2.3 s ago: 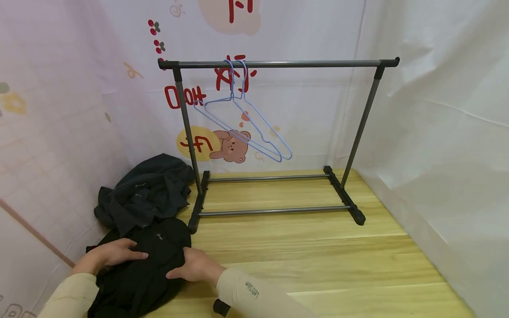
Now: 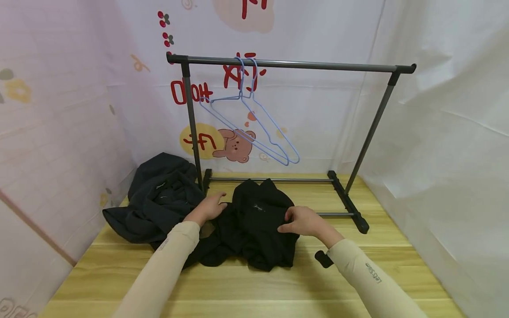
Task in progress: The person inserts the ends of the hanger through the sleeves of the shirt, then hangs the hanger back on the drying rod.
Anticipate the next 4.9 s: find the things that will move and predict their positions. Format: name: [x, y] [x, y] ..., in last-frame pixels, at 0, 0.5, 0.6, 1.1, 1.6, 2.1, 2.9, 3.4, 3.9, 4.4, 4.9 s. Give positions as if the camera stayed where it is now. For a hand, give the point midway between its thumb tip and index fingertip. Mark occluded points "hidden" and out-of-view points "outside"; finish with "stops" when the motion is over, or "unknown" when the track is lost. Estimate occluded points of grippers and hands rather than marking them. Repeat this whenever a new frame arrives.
light blue wire hanger: [256, 120] [256, 120] [256, 120] [256, 120] [256, 120] [256, 120] [257, 121] [257, 121] [265, 110] [290, 109] [321, 135]
right hand: [283, 225] [278, 213] [284, 206] [283, 201] [285, 204] [292, 189] [284, 128] [279, 128] [291, 120] [320, 127] [351, 157]

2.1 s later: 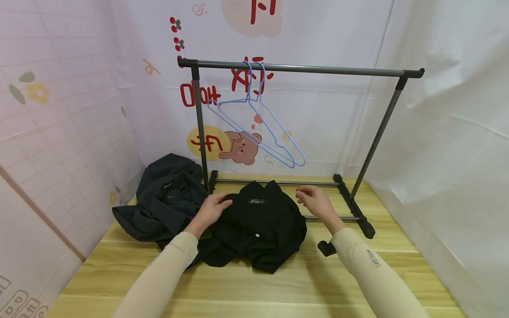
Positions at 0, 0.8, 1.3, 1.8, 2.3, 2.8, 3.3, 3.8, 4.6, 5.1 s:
light blue wire hanger: [262, 123] [263, 123] [264, 123] [271, 113] [297, 112] [327, 138] [321, 183] [307, 202] [275, 205] [263, 207]
left hand: [233, 200] [234, 200] [235, 200] [236, 201] [235, 201] [234, 201] [234, 201] [231, 197] [244, 202] [256, 194]
right hand: [297, 191] [290, 131] [285, 131] [298, 123] [326, 130] [357, 160] [356, 193] [346, 208] [311, 202] [294, 205]

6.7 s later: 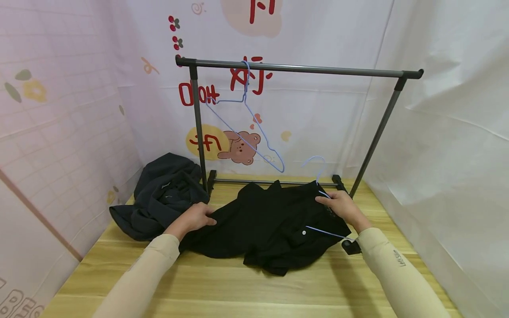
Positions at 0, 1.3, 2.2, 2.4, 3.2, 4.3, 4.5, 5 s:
black button-up shirt: [274, 225] [276, 214] [270, 213] [262, 216] [265, 221] [257, 226] [252, 226] [252, 226]
light blue wire hanger: [317, 205] [330, 201] [327, 202] [315, 202] [299, 203] [257, 205] [253, 201] [251, 198]
left hand: [215, 224] [195, 193] unknown
right hand: [322, 204] [338, 195] [332, 196] [321, 198] [304, 199] [300, 198] [307, 193] [289, 216]

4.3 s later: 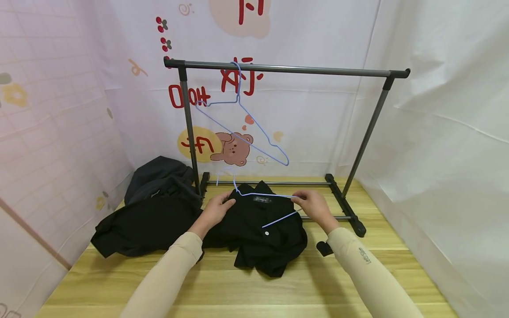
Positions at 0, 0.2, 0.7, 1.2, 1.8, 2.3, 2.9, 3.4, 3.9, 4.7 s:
light blue wire hanger: [251, 207] [246, 202] [245, 199] [247, 201] [251, 202] [242, 196] [247, 196] [246, 198] [245, 199] [260, 194]
right hand: [293, 198] [300, 193] [283, 216] [297, 205] [282, 206] [298, 195] [301, 187] [292, 188] [293, 197] [286, 195]

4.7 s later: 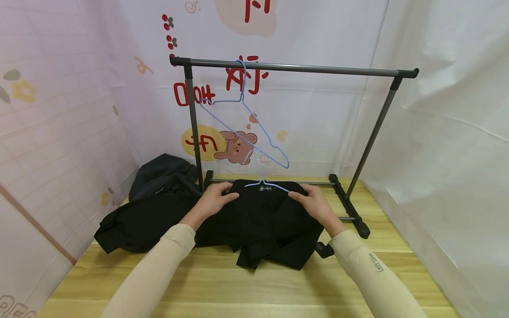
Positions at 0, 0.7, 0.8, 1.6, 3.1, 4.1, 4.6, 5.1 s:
black button-up shirt: [261, 221] [262, 226] [262, 226] [268, 225] [271, 225] [290, 212] [294, 206] [294, 201]
light blue wire hanger: [263, 193] [267, 201] [268, 202] [276, 198] [276, 197] [326, 170] [341, 163] [348, 161]
left hand: [237, 191] [244, 202] [246, 201] [246, 192] [247, 190] [195, 200] [161, 195] unknown
right hand: [289, 195] [285, 202] [283, 203] [293, 199] [304, 207] [346, 188] [361, 184] [365, 184]

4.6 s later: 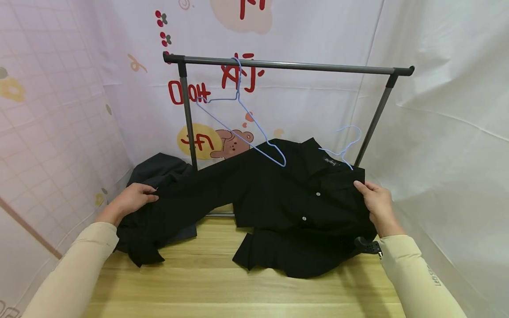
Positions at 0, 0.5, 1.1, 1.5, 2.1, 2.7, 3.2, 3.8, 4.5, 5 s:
black button-up shirt: [290, 205] [290, 200] [293, 204] [294, 204] [293, 203] [287, 201] [283, 199] [285, 212] stops
light blue wire hanger: [337, 162] [344, 160] [340, 162] [338, 162] [341, 162] [352, 161] [359, 160] [354, 166] stops
right hand: [357, 182] [361, 182] [352, 186] [350, 187] [354, 187] [363, 186] [369, 186] [363, 192] stops

